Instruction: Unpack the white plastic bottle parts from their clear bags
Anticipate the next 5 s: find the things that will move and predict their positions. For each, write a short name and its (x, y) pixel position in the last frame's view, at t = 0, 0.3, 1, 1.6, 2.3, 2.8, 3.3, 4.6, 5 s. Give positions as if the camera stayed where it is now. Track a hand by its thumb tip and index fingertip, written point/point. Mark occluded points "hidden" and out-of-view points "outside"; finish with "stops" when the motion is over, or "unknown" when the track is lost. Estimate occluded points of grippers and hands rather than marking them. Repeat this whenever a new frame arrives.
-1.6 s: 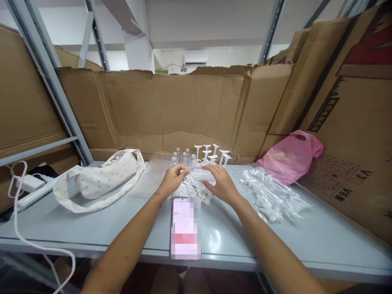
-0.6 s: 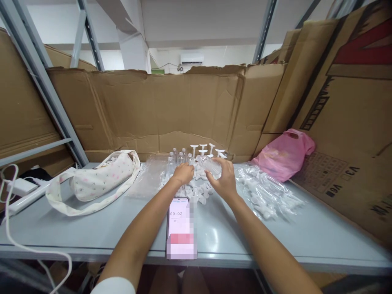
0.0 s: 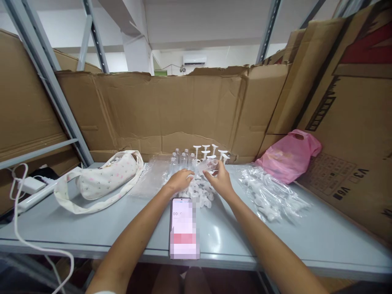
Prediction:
clear ribbed plastic barrel: (209, 166) (192, 163) (183, 164) stops
clear plastic bag: (269, 198) (269, 198) (269, 198) (269, 198) (269, 198) (269, 198) (260, 197) (215, 206) (211, 201)
left hand: (192, 177)/(195, 175) (177, 173)/(182, 171) (175, 172)/(179, 172) (177, 173)/(181, 173) (178, 173)/(182, 174) (178, 173)/(182, 174) (179, 174)/(182, 174) (211, 198)/(218, 188) (195, 178)/(195, 168)
right hand: (205, 171)/(209, 163) (191, 170)/(192, 164) (182, 170)/(188, 169) (213, 176)/(208, 172) (206, 174)/(199, 171) (220, 171)/(215, 169) (254, 169)/(267, 175) (207, 170)/(211, 176) (208, 168)/(212, 176)

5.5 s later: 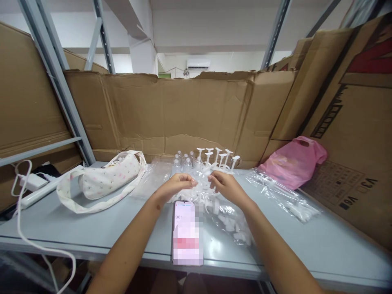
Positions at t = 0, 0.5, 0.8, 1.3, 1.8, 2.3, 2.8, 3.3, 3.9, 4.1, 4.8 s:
clear plastic bag: (224, 208) (215, 176) (206, 157) (208, 168) (224, 163) (242, 157) (234, 149) (209, 154) (274, 133) (270, 140) (218, 167)
clear ribbed plastic barrel: hidden (213, 172) (206, 153) (202, 167) (195, 168) (178, 152) (178, 147) (176, 148) (199, 174) (197, 179) hidden
white plunger with collar: hidden hidden hidden hidden (182, 172) (168, 160) (171, 159) (171, 161) (185, 174) (184, 179) hidden
small white nozzle cap: hidden hidden hidden hidden hidden (187, 140) (184, 131) (180, 132) (212, 171) hidden hidden
left hand: (197, 184)/(195, 186) (184, 167)/(188, 170) (173, 163)/(177, 164) (187, 167)/(192, 167) (186, 173)/(183, 167) (172, 162)/(166, 158) (173, 161)/(169, 158) (174, 162)/(169, 159) (187, 178)/(188, 170) (187, 182)/(188, 175) (192, 177)/(195, 162)
right hand: (209, 177)/(211, 185) (247, 157)/(245, 157) (238, 158)/(225, 155) (227, 162)/(225, 162) (239, 160)/(243, 158) (252, 159)/(257, 158) (238, 155)/(242, 147) (216, 148)/(213, 143) (292, 134)/(288, 129) (288, 140)/(284, 134) (235, 157)/(238, 152)

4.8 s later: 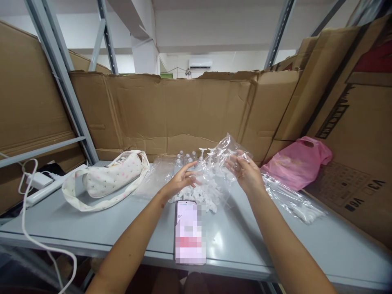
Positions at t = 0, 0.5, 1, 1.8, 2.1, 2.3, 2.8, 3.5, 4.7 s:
clear plastic bag: (220, 167) (210, 195) (205, 199) (200, 218) (192, 175) (189, 177) (211, 150) (161, 174) (158, 175)
left hand: (195, 177)/(198, 162) (189, 166)/(191, 174) (185, 167)/(182, 171) (192, 171)/(187, 178) (174, 158)/(173, 165) (172, 156)/(174, 162) (196, 180)/(194, 169) (151, 181)/(149, 177) (195, 168)/(198, 166)
right hand: (237, 157)/(240, 152) (216, 171)/(217, 165) (215, 168)/(214, 173) (211, 170)/(212, 173) (218, 168)/(210, 169) (208, 179)/(205, 177) (223, 166)/(222, 161) (219, 171)/(217, 169) (209, 182)/(206, 169)

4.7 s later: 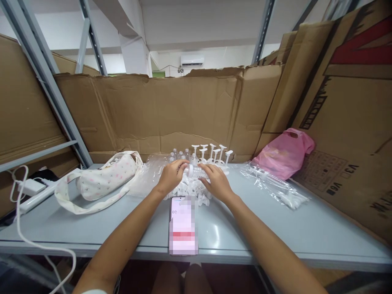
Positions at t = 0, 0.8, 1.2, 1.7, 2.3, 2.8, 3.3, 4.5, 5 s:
clear ribbed plastic barrel: (197, 171) (232, 155) (233, 154) (240, 156) (210, 167) (212, 166) (210, 172) (212, 166) (207, 168)
white plunger with collar: (187, 170) (202, 159) (222, 161) (225, 160) (232, 157) stops
small white nozzle cap: hidden hidden hidden hidden (200, 174) (194, 166) (193, 170) (190, 175) hidden
left hand: (186, 165)/(189, 163) (194, 152)/(195, 149) (219, 156)/(223, 156) (226, 159)/(226, 156) (210, 175)/(201, 177) (201, 168)/(198, 172) (199, 164)/(189, 175) (193, 176)/(192, 173) (184, 203)/(185, 200)
right hand: (201, 177)/(197, 165) (227, 160)/(233, 152) (228, 159)/(234, 151) (232, 156)/(237, 154) (213, 161)/(214, 166) (232, 155)/(208, 158) (209, 176)/(204, 164) (212, 172)/(214, 158) (210, 174)/(210, 160)

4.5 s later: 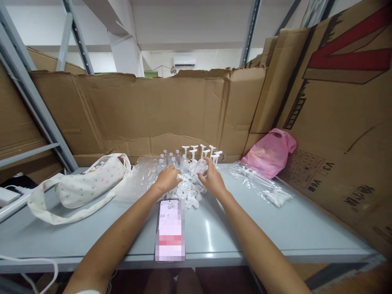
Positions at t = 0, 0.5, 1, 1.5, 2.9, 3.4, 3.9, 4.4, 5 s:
clear plastic bag: (260, 185) (260, 185) (260, 185) (256, 187) (180, 191) (183, 198) (188, 201) (172, 178) (175, 169)
clear syringe bottle with white plunger: hidden hidden hidden hidden (196, 198) (197, 206) (199, 208) (189, 173) (182, 166)
left hand: (182, 178)/(181, 175) (172, 206)/(173, 204) (179, 201)/(181, 203) (176, 184)/(177, 182) (162, 176)/(168, 173) (165, 174)/(164, 175) (175, 190)/(177, 190) (159, 166)/(169, 165) (165, 171)/(167, 159)
right hand: (200, 173)/(202, 159) (199, 176)/(199, 162) (232, 160)/(232, 160) (238, 172)/(248, 171) (191, 178)/(192, 180) (186, 184)/(188, 187) (184, 188)/(186, 190) (210, 166)/(211, 155) (207, 159)/(206, 157)

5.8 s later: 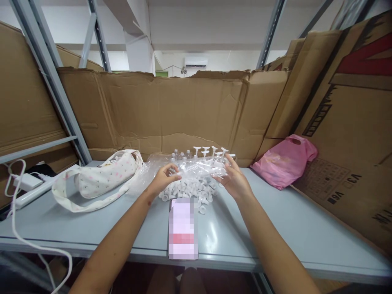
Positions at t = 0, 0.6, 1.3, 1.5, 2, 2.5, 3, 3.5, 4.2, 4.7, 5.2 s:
clear plastic bag: (199, 167) (207, 164) (224, 153) (224, 153) (282, 173) (280, 207) stops
clear syringe bottle with white plunger: (193, 169) (177, 164) (163, 158) (162, 157) (184, 170) (189, 180) (207, 176) (213, 164) (209, 169) (205, 172) (206, 172)
left hand: (182, 177)/(177, 173) (165, 165)/(167, 159) (146, 157)/(148, 152) (145, 156)/(147, 152) (172, 166)/(173, 163) (181, 172)/(181, 169) (203, 171)/(202, 157) (203, 172)/(198, 177) (194, 179)/(191, 177) (188, 170)/(191, 185) (188, 170)/(191, 181)
right hand: (225, 163)/(226, 155) (241, 158)/(245, 150) (242, 149)/(250, 138) (247, 148)/(255, 136) (305, 175)/(319, 164) (315, 205)/(330, 203) (206, 191)/(206, 173) (215, 158)/(215, 162) (208, 168)/(208, 169) (204, 176)/(203, 171) (206, 172)/(204, 168)

